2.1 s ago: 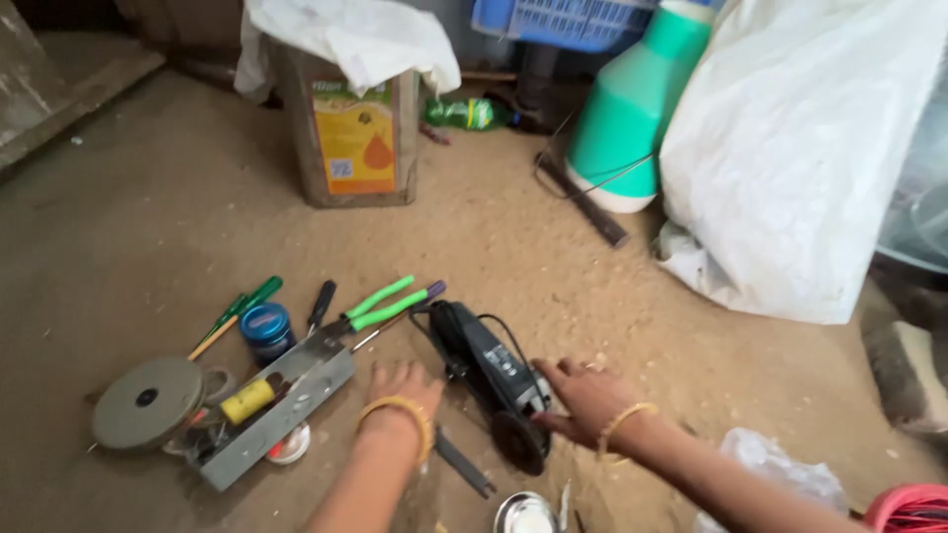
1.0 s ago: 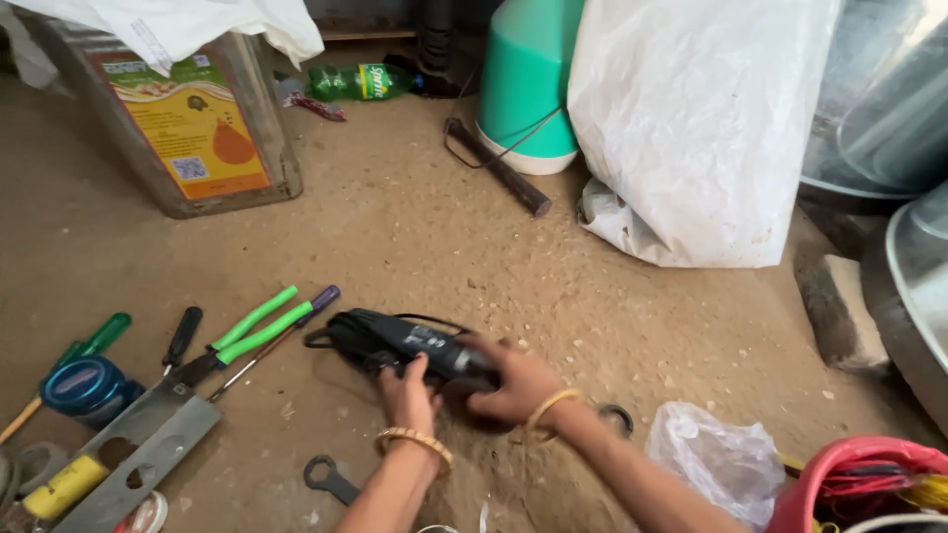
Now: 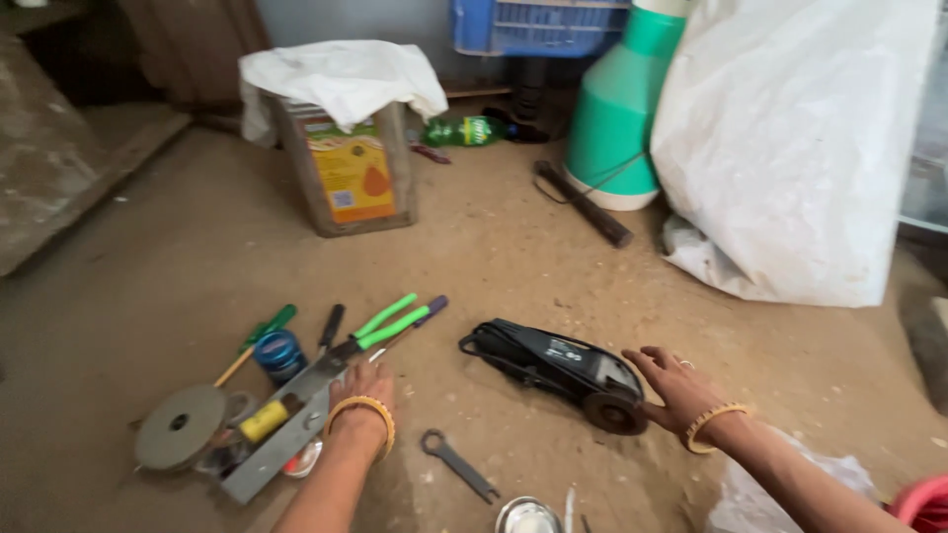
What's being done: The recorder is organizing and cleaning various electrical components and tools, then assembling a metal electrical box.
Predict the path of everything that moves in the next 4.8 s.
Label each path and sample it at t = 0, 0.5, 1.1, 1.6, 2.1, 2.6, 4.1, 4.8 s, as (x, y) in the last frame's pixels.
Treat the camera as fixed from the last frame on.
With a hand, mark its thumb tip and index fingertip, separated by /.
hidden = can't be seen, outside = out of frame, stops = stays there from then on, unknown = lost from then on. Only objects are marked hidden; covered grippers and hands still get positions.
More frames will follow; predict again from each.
metal electrical box: (281, 429) (306, 406) (475, 449) (484, 460) (480, 448) (501, 467) (514, 510) outside
small round steel tin: (527, 518) (527, 518) (521, 528) (592, 499) (661, 471) stops
yellow thread spool: (264, 420) (274, 413) (455, 445) (460, 451) (468, 464) (451, 391) (412, 433) (399, 430)
rusty brown metal piece: hidden hidden hidden (482, 460) (495, 463) (508, 466) hidden (540, 524)
left hand: (389, 409)/(381, 368) (298, 434)/(294, 431) (472, 481)/(473, 474) (439, 470)/(450, 439) (442, 476)/(458, 442) (431, 397)/(428, 383) (405, 416)/(405, 401) (419, 493)/(418, 472)
right hand: (639, 411)/(624, 349) (542, 444)/(521, 398) (550, 529)/(518, 510) (639, 487)/(626, 454) (542, 502)/(518, 439) (556, 497)/(543, 486) (557, 499)/(564, 502) outside

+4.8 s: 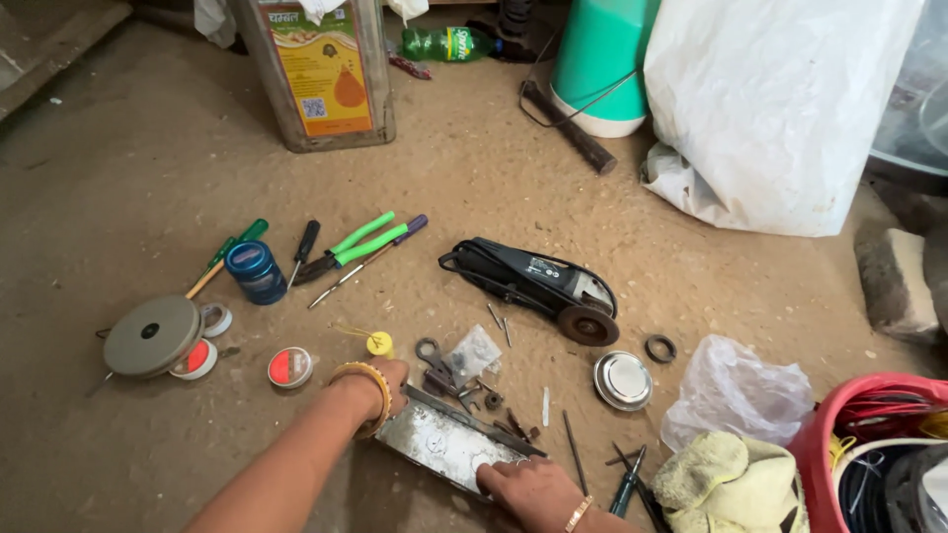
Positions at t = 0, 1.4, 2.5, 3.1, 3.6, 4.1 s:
metal electrical box: (452, 444) (438, 478) hidden (440, 471) stops
clear plastic tub of hardware: hidden outside outside (686, 454) (625, 464) (697, 462)
left hand: (398, 402)/(396, 385) (372, 395)/(363, 389) (710, 415)/(702, 405) (615, 453)/(605, 410) (525, 463)/(529, 421) (595, 450)/(613, 409)
right hand: (502, 505)/(493, 486) (496, 512)/(495, 498) outside (699, 507)/(708, 496) (713, 439)/(669, 445) (781, 410)/(720, 422)

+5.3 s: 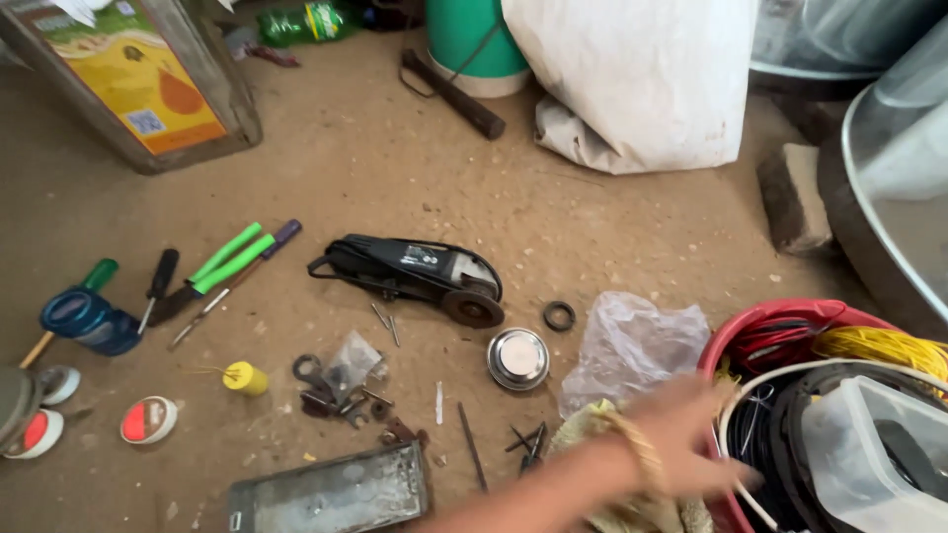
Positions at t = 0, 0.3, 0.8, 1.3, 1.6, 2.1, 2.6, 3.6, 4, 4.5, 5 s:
small frosted bag of metal parts: (353, 361) (353, 361) (357, 362) (368, 357) (311, 351) (343, 398) (353, 376) (450, 336) (443, 293) (380, 356) (308, 375)
pale yellow cloth: (622, 474) (622, 474) (622, 474) (622, 474) (622, 474) (622, 474) (608, 471) (462, 390) (443, 403) (434, 414) (499, 440)
left hand: (745, 476)/(730, 385) (369, 345)/(374, 317) (341, 400)/(343, 364) (340, 361)/(351, 366) (289, 349)/(293, 350) (316, 396)/(315, 393) (334, 396)/(327, 393) (429, 358)/(444, 328) (428, 322)/(416, 288) (366, 363)/(371, 364) (290, 375)/(292, 347)
right hand: (795, 360)/(803, 296) (476, 391)/(446, 336) (376, 362)/(351, 344) (384, 339)/(384, 341) (459, 322)/(460, 321) (562, 387)/(566, 368) (617, 457)/(608, 409) (481, 291)/(477, 283) (463, 318)/(465, 335) (472, 338)/(461, 335) (561, 408)/(573, 402)

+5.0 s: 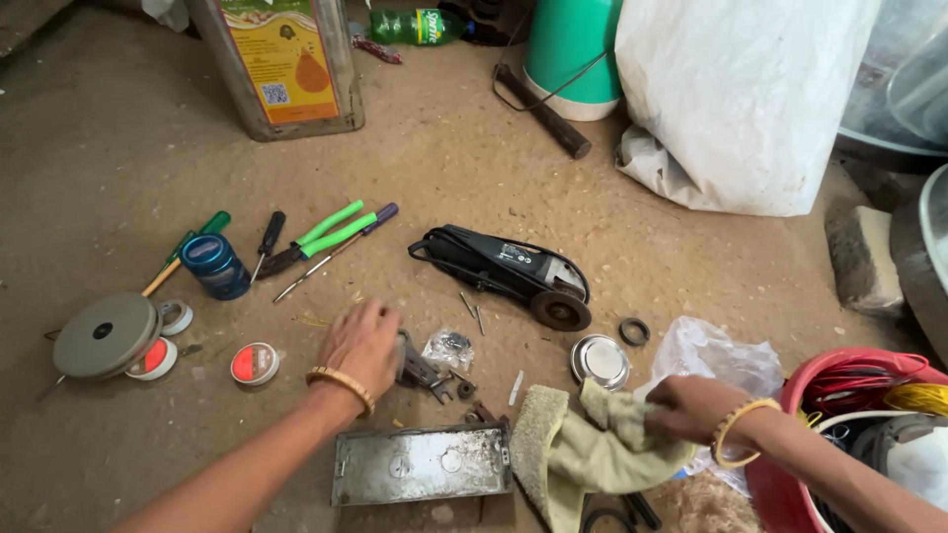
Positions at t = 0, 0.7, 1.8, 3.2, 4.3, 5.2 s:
metal electrical box: (422, 465) (426, 466) (437, 348) (438, 368) (429, 395) (441, 467)
small frosted bag of metal parts: (400, 360) (360, 370) stops
pale yellow cloth: (595, 444) (541, 442) (490, 301) (493, 340) (592, 439) (597, 406)
left hand: (392, 357)/(395, 330) (405, 444)/(405, 438) (463, 322)/(460, 274) (447, 278)/(460, 289) (437, 428)/(417, 341) (357, 443)/(352, 443)
right hand: (649, 423)/(654, 420) (529, 469)/(521, 439) (480, 350)/(461, 305) (476, 439)/(475, 422) (610, 462)/(609, 446) (601, 350)/(612, 336)

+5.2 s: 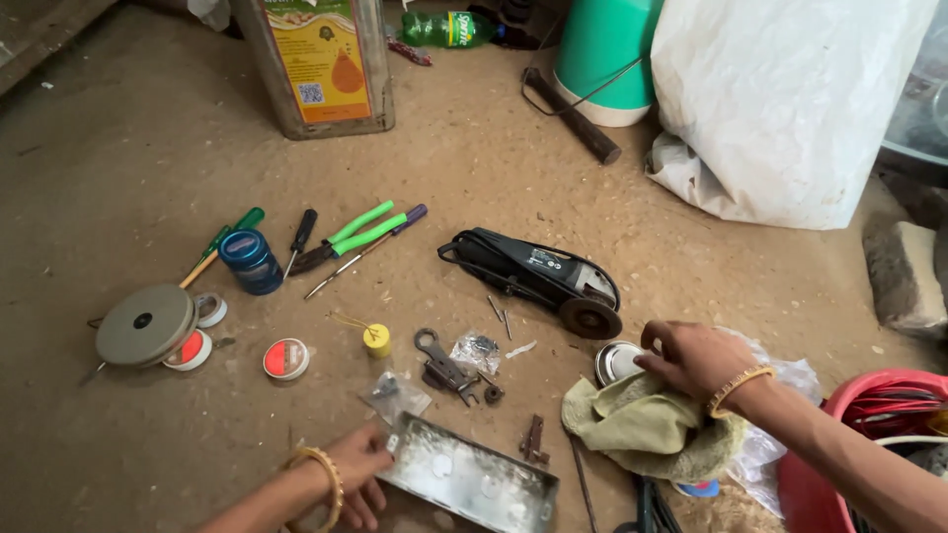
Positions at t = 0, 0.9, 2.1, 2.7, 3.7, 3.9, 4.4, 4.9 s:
metal electrical box: (468, 475) (483, 488) stops
small clear bag of dark screws: (477, 351) hidden (543, 350) (559, 356) (431, 437) (434, 449) (426, 465) (428, 467)
pale yellow cloth: (652, 425) (645, 441) (624, 383) (618, 393) (640, 404) (641, 415) (645, 412) (647, 408)
left hand: (387, 447)/(381, 446) (481, 336)/(478, 332) (532, 325)/(546, 328) (556, 327)/(579, 333) (444, 405)/(449, 410) (429, 425)/(436, 423) (416, 436)/(426, 430) (416, 471)/(416, 472)
right hand: (639, 365)/(649, 351) (635, 391)/(659, 401) (652, 315)/(653, 329) (621, 306)/(614, 325) (694, 332)/(700, 325) (628, 364)/(630, 355) (598, 392)/(597, 383) (595, 400)/(591, 391)

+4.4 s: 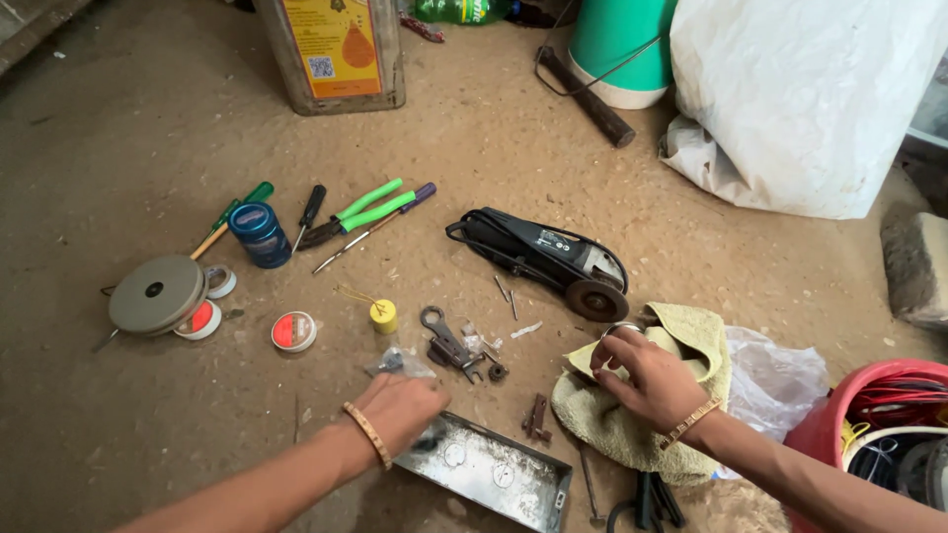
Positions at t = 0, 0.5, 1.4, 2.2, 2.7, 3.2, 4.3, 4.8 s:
small frosted bag of metal parts: (397, 364) (397, 364) (411, 369) (519, 354) (525, 345) (531, 335) (540, 336) (521, 295)
pale yellow cloth: (649, 397) (651, 394) (645, 403) (619, 386) (590, 378) (616, 414) (577, 372) (565, 399)
left hand: (418, 412)/(429, 407) (417, 446)/(417, 448) (388, 370)/(403, 350) (513, 354)/(523, 372) (549, 368)/(568, 390) (524, 326)/(540, 346) (535, 340)/(556, 345) (509, 292)/(528, 300)
right hand: (601, 376)/(601, 367) (598, 384)/(595, 374) (667, 370)/(673, 345) (641, 315)/(649, 295) (563, 372)/(566, 341) (615, 402)/(616, 386) (580, 391)/(569, 372) (584, 383)/(570, 369)

